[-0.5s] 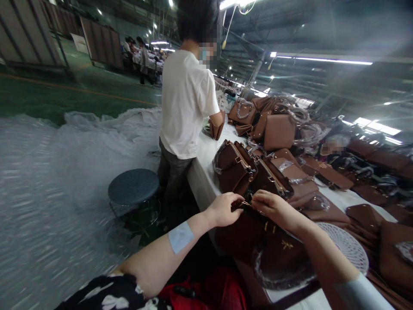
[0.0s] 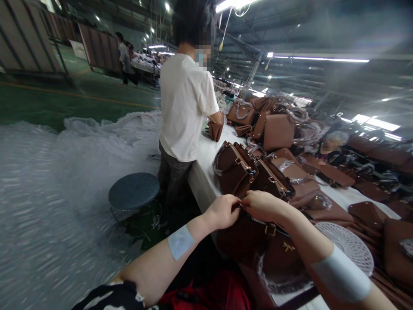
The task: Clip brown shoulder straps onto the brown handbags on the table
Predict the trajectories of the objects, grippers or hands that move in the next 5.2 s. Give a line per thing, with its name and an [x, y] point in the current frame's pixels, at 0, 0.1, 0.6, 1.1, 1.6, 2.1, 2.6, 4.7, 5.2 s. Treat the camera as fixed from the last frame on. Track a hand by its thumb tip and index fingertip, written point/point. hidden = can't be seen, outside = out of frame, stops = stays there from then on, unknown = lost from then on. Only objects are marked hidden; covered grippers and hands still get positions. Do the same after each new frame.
brown handbag with gold bow: [265, 241] [265, 243] [257, 243] [263, 247] [274, 248] stops
brown shoulder strap: [298, 301] [295, 303] [303, 305] outside [309, 309] outside outside hidden [235, 299]
left hand: [239, 210]/[245, 208] [238, 209]/[245, 208] [237, 208]/[238, 213] [246, 200]/[244, 201] [254, 204]/[246, 199] [258, 216]/[258, 222] [254, 222]/[255, 228] unknown
right hand: [245, 207]/[245, 212] [246, 208]/[245, 212] [245, 209]/[243, 211] [260, 207]/[257, 205] [258, 209]/[252, 212] [258, 221]/[252, 222] [255, 225]/[253, 229] unknown

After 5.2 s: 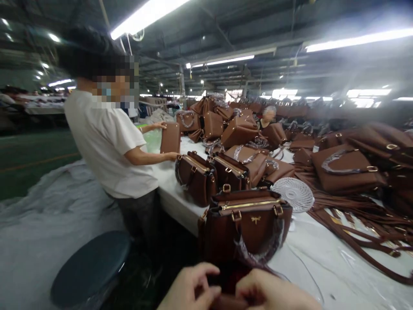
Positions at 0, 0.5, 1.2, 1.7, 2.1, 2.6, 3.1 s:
brown handbag with gold bow: [247, 228] [247, 228] [247, 228] [247, 228] [260, 228] [255, 225] [253, 228]
brown shoulder strap: [227, 302] [214, 277] [182, 287] [269, 231] [286, 204] stops
left hand: [219, 290]/[221, 276] [177, 251]/[177, 248] [238, 288]/[240, 282] [265, 231]/[263, 235] [285, 191]/[277, 193] [284, 197]/[277, 200] [286, 197]/[282, 200]
right hand: outside [263, 297]/[265, 306] [253, 284]/[244, 286] [275, 228]/[267, 223] [291, 200]/[290, 206] [291, 203]/[284, 205] [290, 205]/[283, 202]

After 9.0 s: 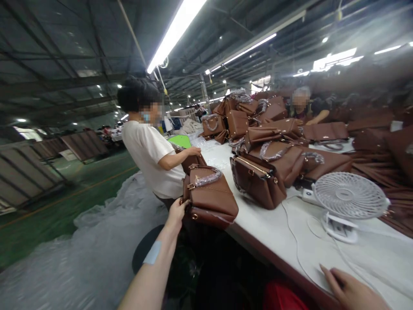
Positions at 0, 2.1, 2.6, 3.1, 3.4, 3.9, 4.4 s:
brown handbag with gold bow: [210, 197] [276, 222] stops
brown shoulder strap: hidden outside outside outside outside outside [258, 309]
left hand: [193, 198]/[190, 199] [261, 255]/[261, 244] [249, 265]/[253, 262] outside/[274, 274] [215, 277]/[218, 283] [166, 309]/[173, 296] outside/[248, 292]
right hand: [322, 271]/[326, 285] outside outside outside outside outside outside/[270, 300]

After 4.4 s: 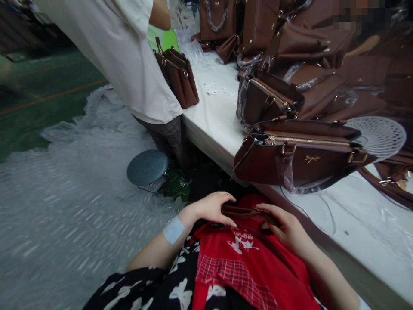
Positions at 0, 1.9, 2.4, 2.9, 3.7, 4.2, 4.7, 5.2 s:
brown shoulder strap: [245, 213] hidden [229, 205] [253, 207] [261, 201] [259, 202] [255, 204] [264, 214]

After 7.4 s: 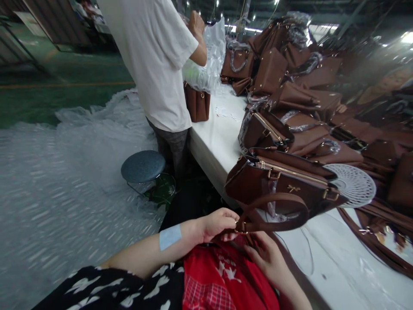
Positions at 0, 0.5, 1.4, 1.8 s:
brown shoulder strap: [258, 220] [242, 209] [214, 195] [211, 192]
left hand: [237, 230]/[241, 233] [238, 208]/[239, 213] [204, 179]/[207, 185] [205, 177]/[196, 186]
right hand: [247, 246]/[243, 236] [254, 226]/[254, 223] [260, 232]/[256, 234] [255, 231]/[252, 231]

